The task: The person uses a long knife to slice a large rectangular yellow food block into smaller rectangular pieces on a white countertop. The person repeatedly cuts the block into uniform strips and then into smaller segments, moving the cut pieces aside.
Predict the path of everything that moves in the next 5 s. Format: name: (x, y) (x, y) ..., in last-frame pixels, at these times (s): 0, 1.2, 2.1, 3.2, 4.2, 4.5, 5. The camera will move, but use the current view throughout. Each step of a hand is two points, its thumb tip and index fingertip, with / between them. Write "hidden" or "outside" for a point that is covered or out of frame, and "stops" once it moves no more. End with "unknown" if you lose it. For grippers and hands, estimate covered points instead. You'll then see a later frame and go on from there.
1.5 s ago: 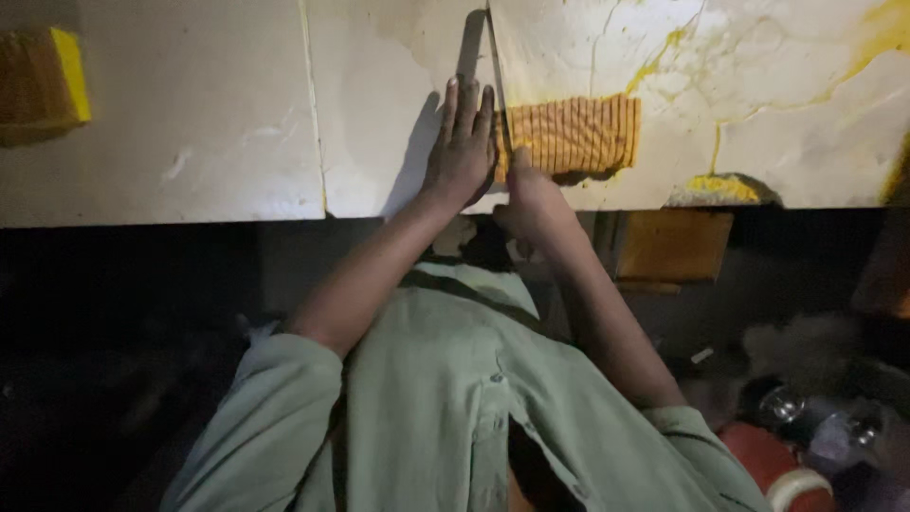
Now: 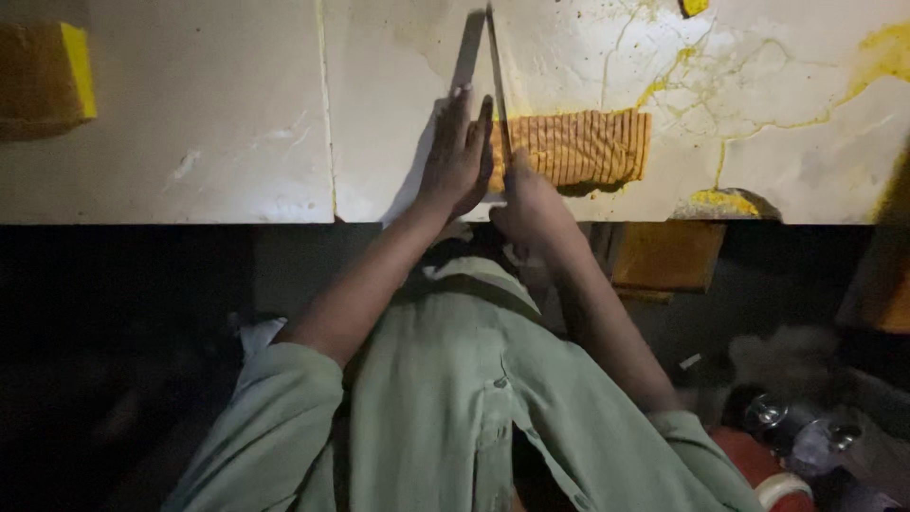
long knife: (500, 100) (496, 182) (487, 147) (485, 202) (659, 131) (652, 61) outside
sliced yellow-brown food block: (569, 149) (569, 149) (569, 149) (569, 149) (569, 149) (571, 147) (362, 19)
yellow end slice of food block: hidden hidden hidden hidden (471, 6) outside outside
left hand: (489, 146)/(486, 96) (488, 151)/(481, 99) (478, 153)/(469, 102) (472, 164)/(467, 124) (499, 22)/outside (520, 179)/(503, 121) (321, 79)/(260, 34)
right hand: (496, 209)/(514, 163) (492, 281)/(507, 240) (479, 253)/(486, 227) (481, 304)/(498, 255) (631, 226)/(642, 214) (639, 162)/(648, 148) (490, 62)/(499, 52)

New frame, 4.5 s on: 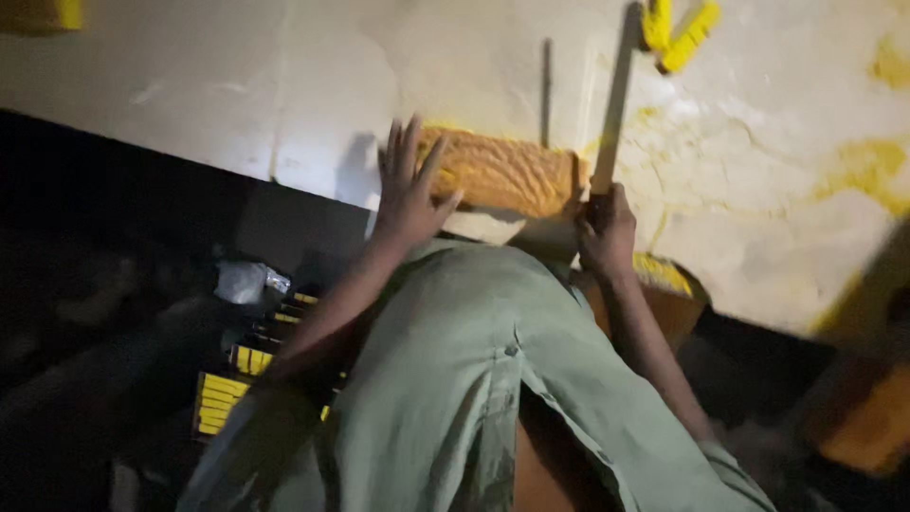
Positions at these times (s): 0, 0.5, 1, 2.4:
long knife: (616, 114) outside outside (649, 120)
sliced yellow-brown food block: (500, 174) (332, 3) outside hidden
left hand: (459, 192)/(445, 132) (298, 49)/outside (290, 40)/(233, 6) (427, 146)/(387, 123)
right hand: (583, 208)/(596, 197) (459, 74)/(470, 67) outside (715, 176)/(711, 149)

